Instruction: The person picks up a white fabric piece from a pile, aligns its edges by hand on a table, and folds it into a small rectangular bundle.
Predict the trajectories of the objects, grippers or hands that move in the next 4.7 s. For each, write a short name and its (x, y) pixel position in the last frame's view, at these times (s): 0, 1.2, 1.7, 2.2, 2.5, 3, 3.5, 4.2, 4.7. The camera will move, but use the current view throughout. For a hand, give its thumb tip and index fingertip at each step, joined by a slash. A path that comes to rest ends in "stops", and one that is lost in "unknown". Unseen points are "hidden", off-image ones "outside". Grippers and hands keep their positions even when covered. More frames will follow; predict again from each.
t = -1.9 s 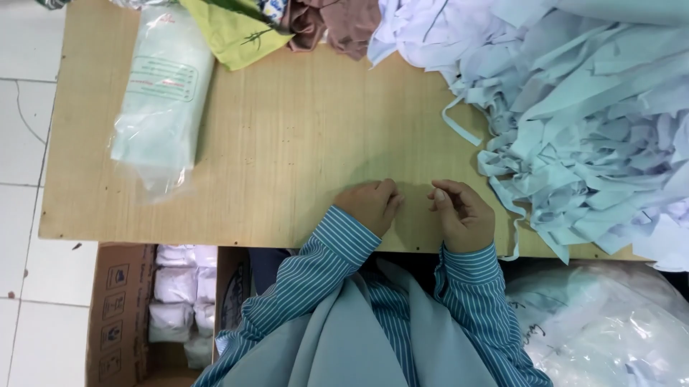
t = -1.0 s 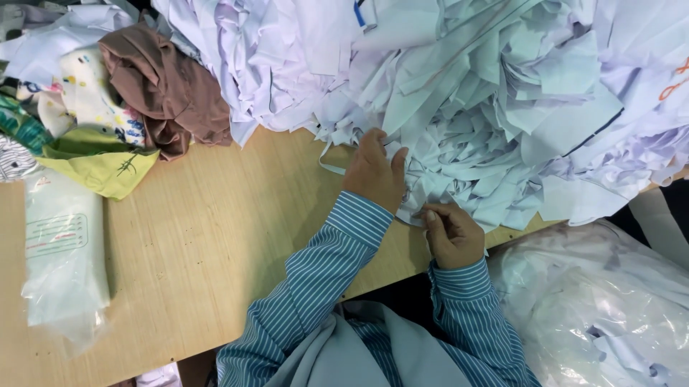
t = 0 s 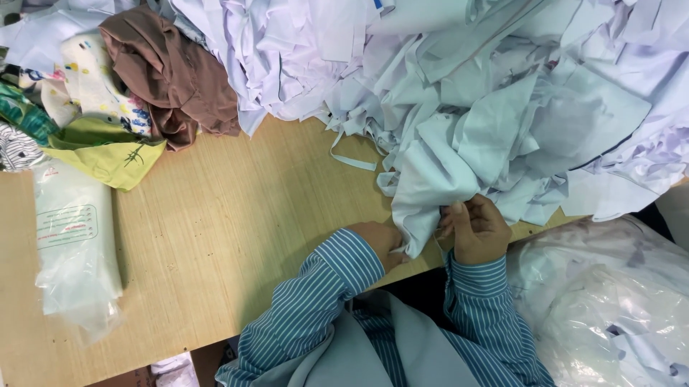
white tapered fabric piece with blue edge: (431, 185) (395, 202) (363, 209) (337, 215) (322, 226) (261, 276) (223, 278) (250, 258) (257, 260)
left hand: (408, 257)/(392, 255) (315, 196)/(325, 213) (270, 189)/(287, 195) (207, 202)/(223, 214) (188, 222)/(201, 238) (143, 282)/(160, 301) (149, 292)/(133, 293) (244, 268)/(206, 246) (250, 265)/(213, 245)
right hand: (457, 200)/(457, 196) (458, 197)/(453, 182) (462, 203)/(465, 199) (447, 207)/(458, 205) (465, 194)/(466, 198) (379, 203)/(393, 201) (318, 219)/(323, 199) (313, 264)/(303, 226) (322, 261)/(310, 234)

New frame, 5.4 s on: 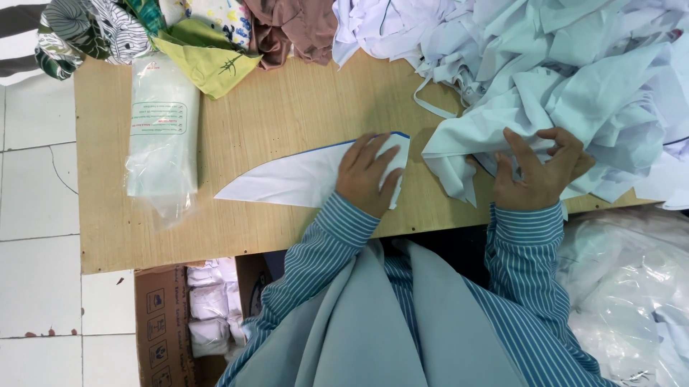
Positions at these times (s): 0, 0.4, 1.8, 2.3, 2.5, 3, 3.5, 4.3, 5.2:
white tapered fabric piece: (490, 127) (493, 130) (506, 131) (403, 153) (338, 168) (309, 171) (307, 171) (330, 174) (325, 175)
left hand: (397, 167)/(392, 146) (429, 153)/(432, 148) (363, 159)/(379, 151) (282, 166)/(286, 151) (252, 173)/(251, 154) (250, 178)/(232, 161) (243, 187)/(225, 163) (331, 189)/(322, 174) (336, 192)/(321, 168)
right hand: (504, 148)/(507, 132) (511, 139)/(511, 135) (604, 124)/(598, 112) (498, 135)/(497, 133) (432, 153)/(426, 143) (393, 165)/(390, 148) (396, 181)/(394, 153) (393, 147)/(399, 145) (396, 190)/(402, 185)

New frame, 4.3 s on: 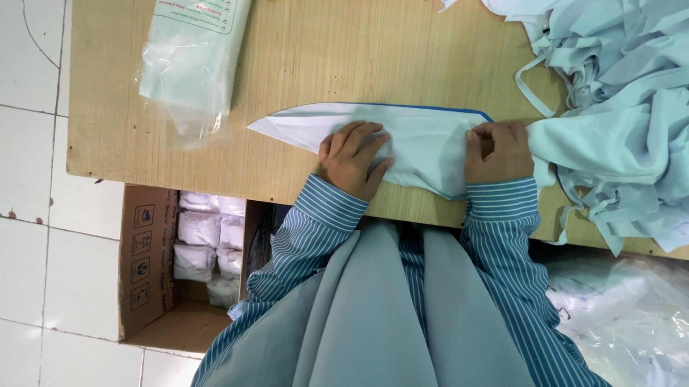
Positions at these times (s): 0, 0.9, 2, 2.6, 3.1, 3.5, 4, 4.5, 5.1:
white tapered fabric piece: (404, 145) (402, 146) (401, 147) (399, 147) (394, 147) stops
white tapered fabric piece: hidden hidden hidden hidden hidden (620, 142) (627, 149) (667, 158) (659, 172)
left hand: (390, 158)/(385, 139) (394, 163)/(385, 131) (404, 180)/(387, 130) (396, 179)/(372, 121) (373, 162)/(346, 114) (423, 153)/(408, 109) (536, 167)/(555, 145) (587, 173)/(604, 165) (601, 194)/(576, 198)
right hand: (471, 131)/(479, 130) (461, 180)/(469, 177) (427, 180)/(447, 136) (442, 177)/(453, 137) (441, 180)/(454, 138) (453, 182)/(472, 147) (595, 192)/(593, 184) (598, 192)/(588, 182) (612, 201)/(604, 175)

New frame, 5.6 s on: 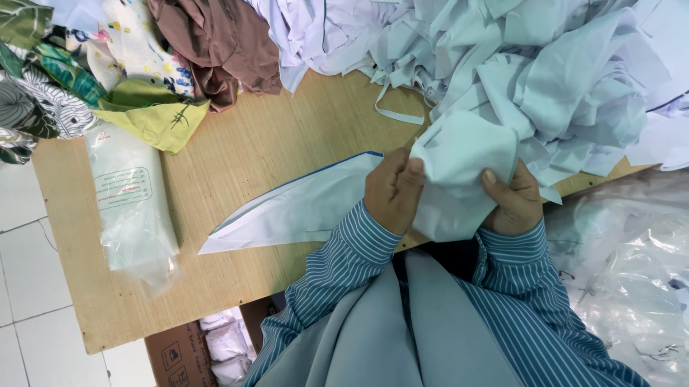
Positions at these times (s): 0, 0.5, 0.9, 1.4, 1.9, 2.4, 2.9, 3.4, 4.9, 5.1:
white tapered fabric piece: (461, 174) (421, 187) (395, 213) (342, 259) (316, 222) (300, 214) (290, 219) (292, 217) (303, 209) (296, 210)
left hand: (409, 162)/(416, 178) (349, 177)/(415, 175) (379, 242)/(394, 226) (317, 261)/(337, 248) (265, 253)/(263, 252) (240, 221)/(231, 215) (226, 241)/(210, 226) (219, 228)/(192, 210) (245, 220)/(232, 223) (248, 220)/(226, 215)
right hand: (487, 170)/(489, 151) (452, 186)/(455, 146) (472, 166)/(446, 128) (385, 228)/(380, 221) (395, 204)/(394, 172) (376, 215)/(365, 189) (382, 192)/(371, 180) (389, 197)/(374, 178) (375, 176)/(387, 172) (363, 180)/(375, 168)

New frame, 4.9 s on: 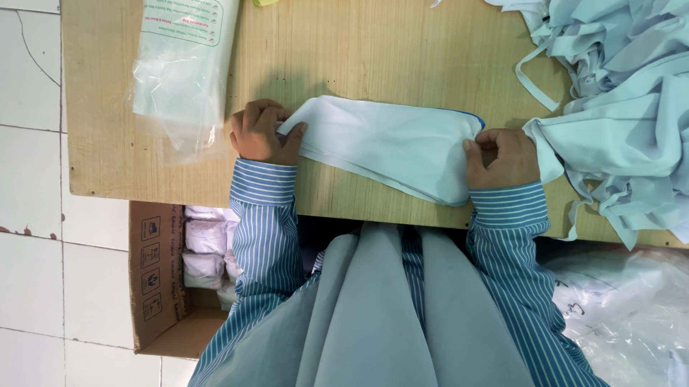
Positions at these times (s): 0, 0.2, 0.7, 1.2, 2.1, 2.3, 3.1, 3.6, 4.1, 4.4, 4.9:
white tapered fabric piece: (385, 142) (384, 140) (387, 136) (384, 134) (379, 131) (379, 130) (375, 130) (375, 130) (374, 130) (373, 131) (381, 130)
left hand: (302, 124)/(288, 121) (307, 126)/(287, 109) (295, 128)/(280, 113) (297, 132)/(245, 98) (346, 155)/(306, 111) (319, 148)/(272, 112) (261, 120)/(261, 113) (286, 124)/(270, 104) (319, 141)/(270, 106) (319, 140)/(271, 106) (522, 152)/(518, 113)
right hand: (467, 141)/(482, 142) (462, 140)/(483, 133) (468, 145)/(475, 125) (466, 149)/(488, 116) (403, 179)/(432, 123) (403, 179)/(433, 124) (404, 179)/(433, 125) (403, 178)/(433, 125) (404, 177)/(433, 124) (406, 179)/(434, 126) (570, 183)/(574, 163)

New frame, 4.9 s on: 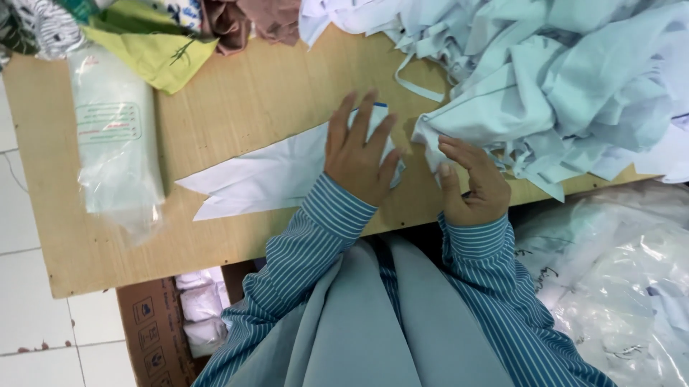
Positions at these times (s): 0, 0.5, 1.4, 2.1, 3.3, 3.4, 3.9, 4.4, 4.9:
white tapered fabric piece: (495, 102) (527, 95) (521, 92) (512, 88) (526, 152) (506, 154) (398, 173) (369, 198) (366, 197)
left hand: (404, 146)/(393, 115) (491, 127)/(492, 122) (473, 118)/(473, 113) (457, 94)/(459, 94) (474, 200)/(453, 185) (456, 197)/(434, 182) (392, 193)/(383, 186) (351, 213)/(347, 190) (343, 226)/(342, 212)
right hand: (446, 160)/(444, 142) (542, 144)/(531, 141) (506, 138)/(511, 125) (511, 134)/(516, 147) (547, 158)/(539, 128) (534, 156)/(520, 120) (425, 172)/(405, 169) (406, 180)/(398, 163) (410, 163)/(401, 149)

